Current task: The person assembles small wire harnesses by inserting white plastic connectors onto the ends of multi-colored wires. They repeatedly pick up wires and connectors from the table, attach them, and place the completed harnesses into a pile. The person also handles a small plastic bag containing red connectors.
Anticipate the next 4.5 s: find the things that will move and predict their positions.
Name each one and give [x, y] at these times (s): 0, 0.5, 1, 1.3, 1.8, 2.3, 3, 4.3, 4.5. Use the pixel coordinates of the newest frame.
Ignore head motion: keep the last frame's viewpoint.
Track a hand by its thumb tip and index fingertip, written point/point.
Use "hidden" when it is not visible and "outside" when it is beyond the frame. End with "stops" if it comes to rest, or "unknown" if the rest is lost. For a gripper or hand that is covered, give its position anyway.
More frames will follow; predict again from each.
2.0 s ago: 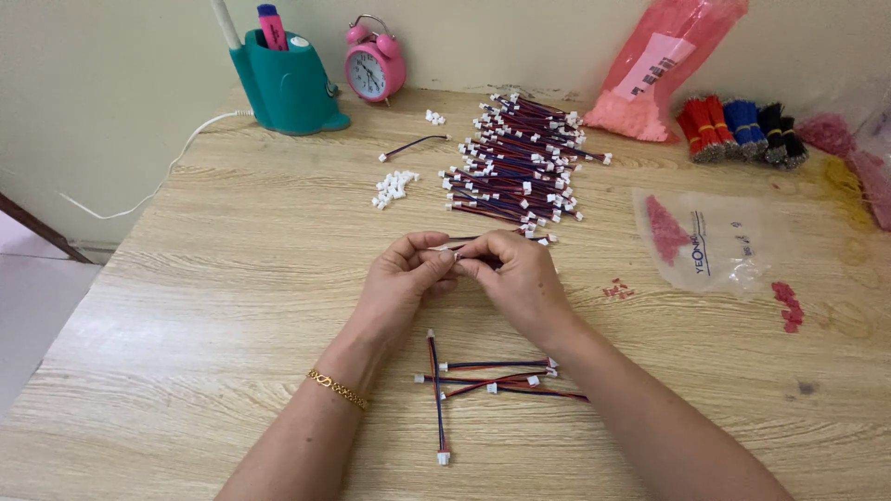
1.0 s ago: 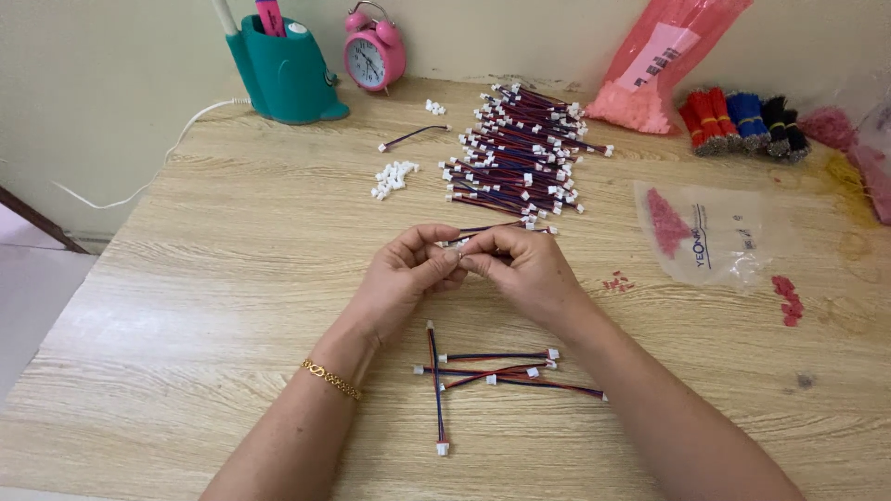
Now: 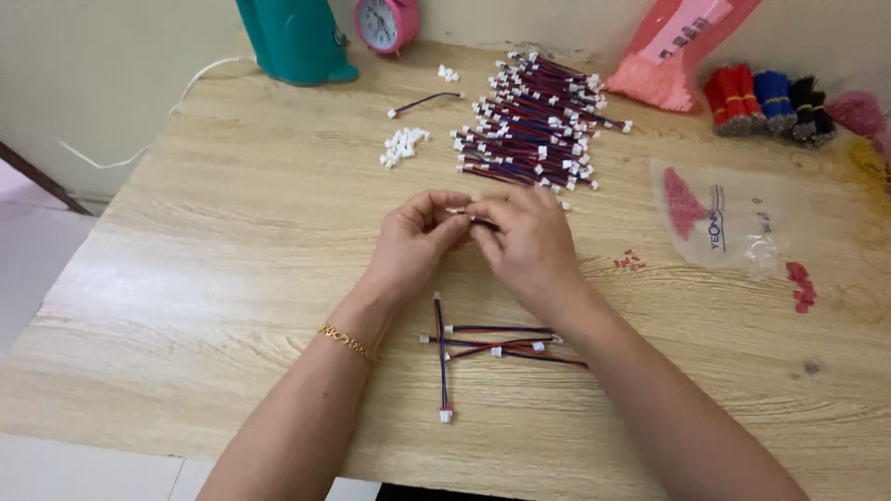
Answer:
red-blue-black wire harness with white connectors: [486, 223] [525, 259] stops
red-blue-black wire harness with white connectors: [443, 358] [442, 355] [520, 311] [535, 272] [529, 260] [527, 260] [524, 251] [493, 225] [490, 228]
left hand: [470, 217]/[466, 199] [461, 217]/[460, 204] [480, 228]/[488, 240] [484, 244]/[490, 245] [480, 236]/[484, 238] [483, 239]/[488, 238] [481, 240]/[489, 234] [470, 224]/[465, 203] [471, 224]/[465, 207]
right hand: [472, 232]/[464, 218] [431, 319]/[463, 312] [491, 271]/[496, 273] [574, 235]/[565, 229] [640, 266]/[630, 262] [621, 270]/[619, 263] [602, 246]/[597, 236] [481, 226]/[475, 212] [478, 229]/[468, 217]

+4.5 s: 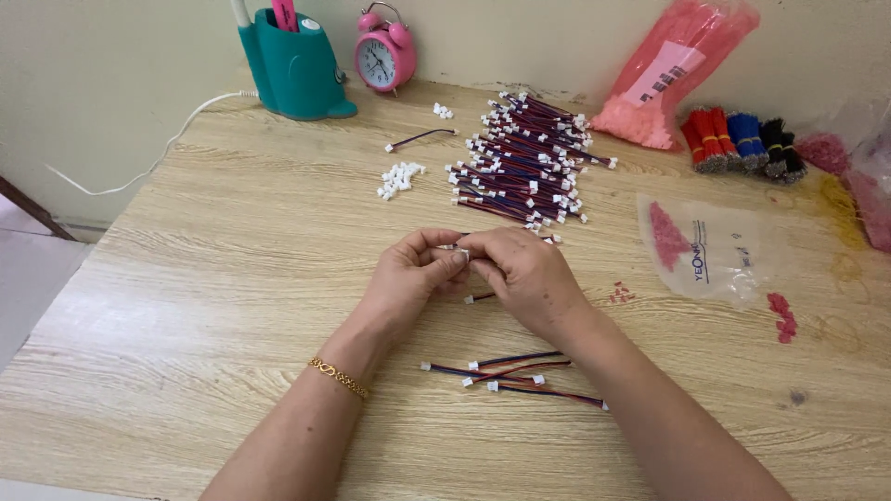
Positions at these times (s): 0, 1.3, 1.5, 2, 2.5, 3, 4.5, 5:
red-blue-black wire harness with white connectors: [482, 260] [498, 267] [501, 269] [501, 269] [485, 262] [501, 271] stops
red-blue-black wire harness with white connectors: [522, 358] [522, 358] [522, 358] [522, 358] [522, 358] [516, 366] [520, 306] [518, 305]
left hand: [463, 256]/[457, 239] [461, 257]/[455, 237] [459, 256]/[454, 236] [463, 257]/[458, 239] [464, 258]/[460, 234] [456, 251]/[448, 231] [479, 276]/[478, 277] [478, 277]/[477, 276]
right hand: [470, 261]/[461, 250] [466, 260]/[462, 260] [466, 261]/[461, 260] [474, 267]/[469, 260] [485, 261]/[476, 254] [512, 372]/[520, 359] [612, 298]/[616, 297] [609, 304]/[612, 296]

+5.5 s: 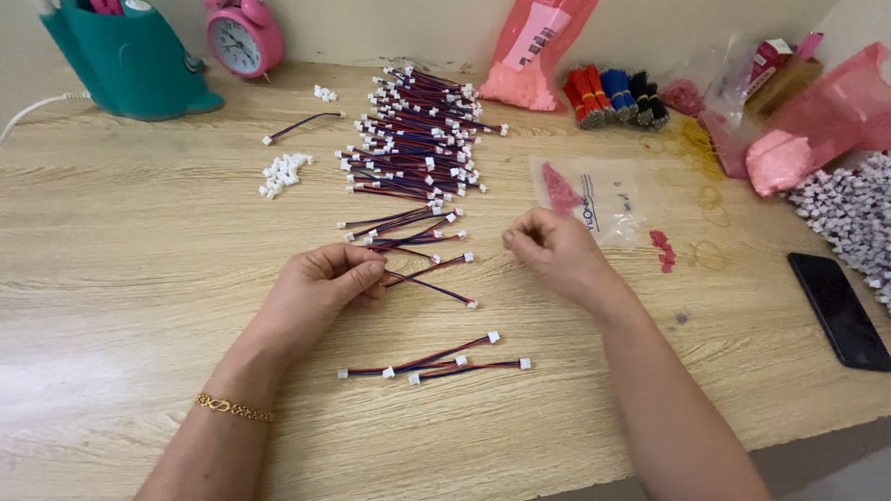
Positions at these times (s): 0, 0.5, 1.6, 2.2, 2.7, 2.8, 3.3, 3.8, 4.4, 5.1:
red-blue-black wire harness with white connectors: [427, 285] [427, 285] [391, 245] [398, 244] stops
left hand: [380, 264]/[380, 262] [378, 264]/[381, 263] [351, 236]/[347, 225] [353, 238]/[348, 223] [353, 239]/[348, 221] [351, 237]/[346, 221] [356, 232]/[363, 234] [350, 232]/[359, 247] stops
right hand: [509, 239]/[510, 240] [496, 240]/[493, 223] [359, 250]/[349, 240] [363, 253]/[361, 240] [358, 254]/[356, 246] [359, 252]/[357, 243] [362, 248]/[356, 240] [361, 245]/[349, 240] [357, 242]/[348, 244] [356, 248]/[351, 247]

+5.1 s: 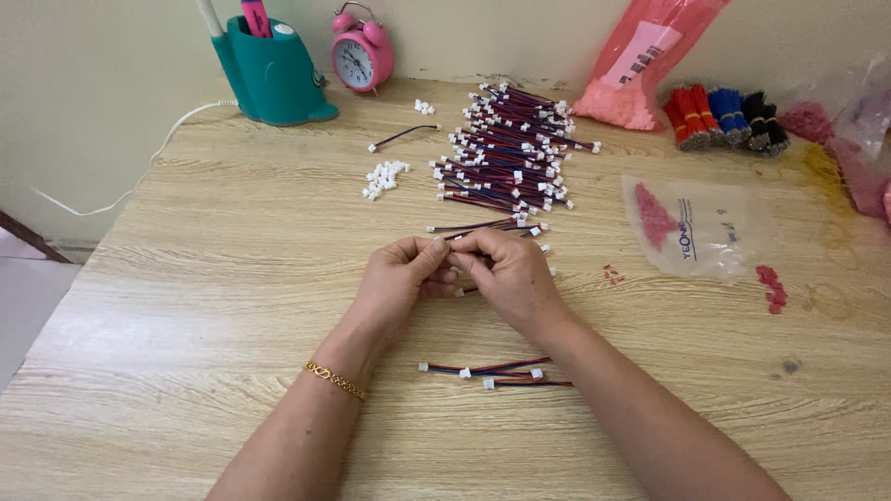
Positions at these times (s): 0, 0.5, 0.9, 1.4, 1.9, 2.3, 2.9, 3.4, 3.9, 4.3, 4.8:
red-blue-black wire harness with white connectors: [483, 259] [483, 258] [489, 257] [491, 260] [497, 277] stops
red-blue-black wire harness with white connectors: [515, 366] [515, 366] [515, 366] [515, 366] [515, 366] [513, 330] [517, 295] stops
left hand: [446, 242]/[450, 255] [446, 239]/[450, 255] [444, 241]/[447, 256] [451, 247]/[452, 259] [449, 247]/[439, 229] [457, 249]/[462, 246] [468, 278]/[476, 268] stops
right hand: [450, 255]/[446, 253] [449, 256]/[447, 252] [456, 255]/[450, 247] [462, 261]/[453, 250] [491, 366]/[499, 349] [501, 324]/[505, 326] [601, 272]/[597, 260] [638, 290]/[623, 284] [622, 295]/[615, 286] [598, 302]/[602, 301] [598, 282]/[597, 289]

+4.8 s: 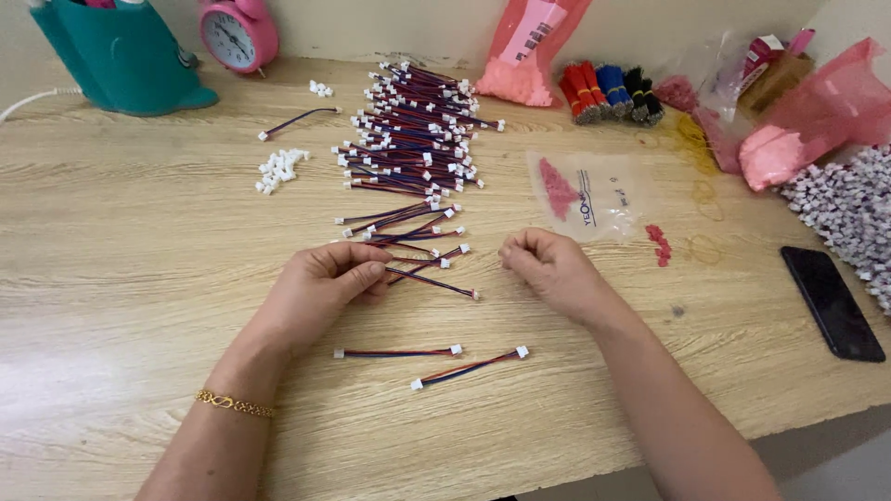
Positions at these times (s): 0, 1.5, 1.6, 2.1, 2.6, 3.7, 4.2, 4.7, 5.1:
red-blue-black wire harness with white connectors: [427, 280] [427, 279] [426, 279] [380, 248] [390, 245] [394, 243] stops
left hand: [379, 267]/[386, 257] [387, 263]/[396, 257] [384, 261]/[392, 258] [365, 242]/[373, 231] [352, 236]/[351, 225] stops
right hand: [505, 254]/[505, 260] [418, 400]/[421, 408] [422, 380]/[429, 382] [376, 255]/[368, 240] [367, 245]/[358, 239] [359, 244]/[358, 242] [361, 240]/[358, 235] stops

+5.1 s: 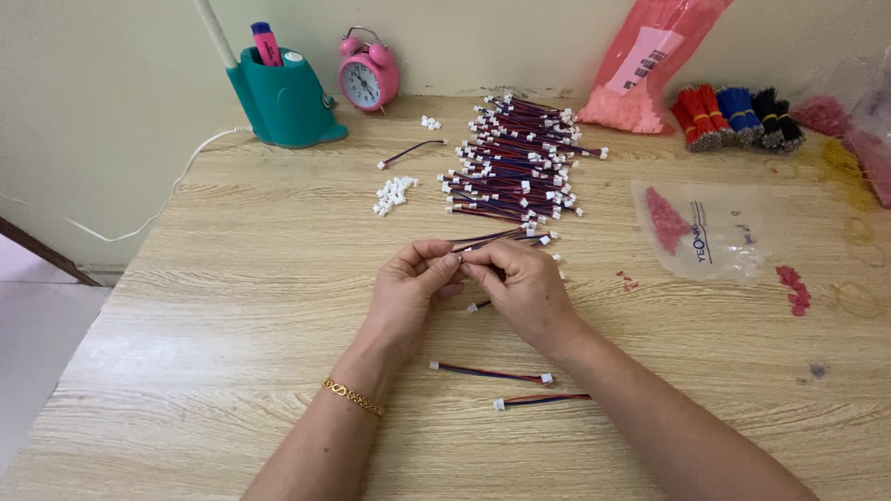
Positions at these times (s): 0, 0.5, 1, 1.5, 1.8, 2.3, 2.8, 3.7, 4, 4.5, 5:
left hand: [453, 257]/[450, 248] [456, 256]/[450, 245] [455, 256]/[451, 245] [458, 261]/[453, 248] [458, 261]/[455, 246] [460, 260]/[457, 248] [460, 262]/[454, 247] [464, 266]/[460, 252] [470, 272]/[466, 256] [475, 275]/[473, 261] [469, 271]/[465, 252]
right hand: [464, 265]/[458, 263] [465, 263]/[460, 256] [467, 264]/[460, 260] [467, 265]/[459, 262] [471, 265]/[466, 262] [468, 267]/[462, 271] [472, 271]/[463, 267] [472, 274]/[464, 270] [468, 280]/[465, 277] [470, 280]/[468, 280] [479, 279]/[468, 269]

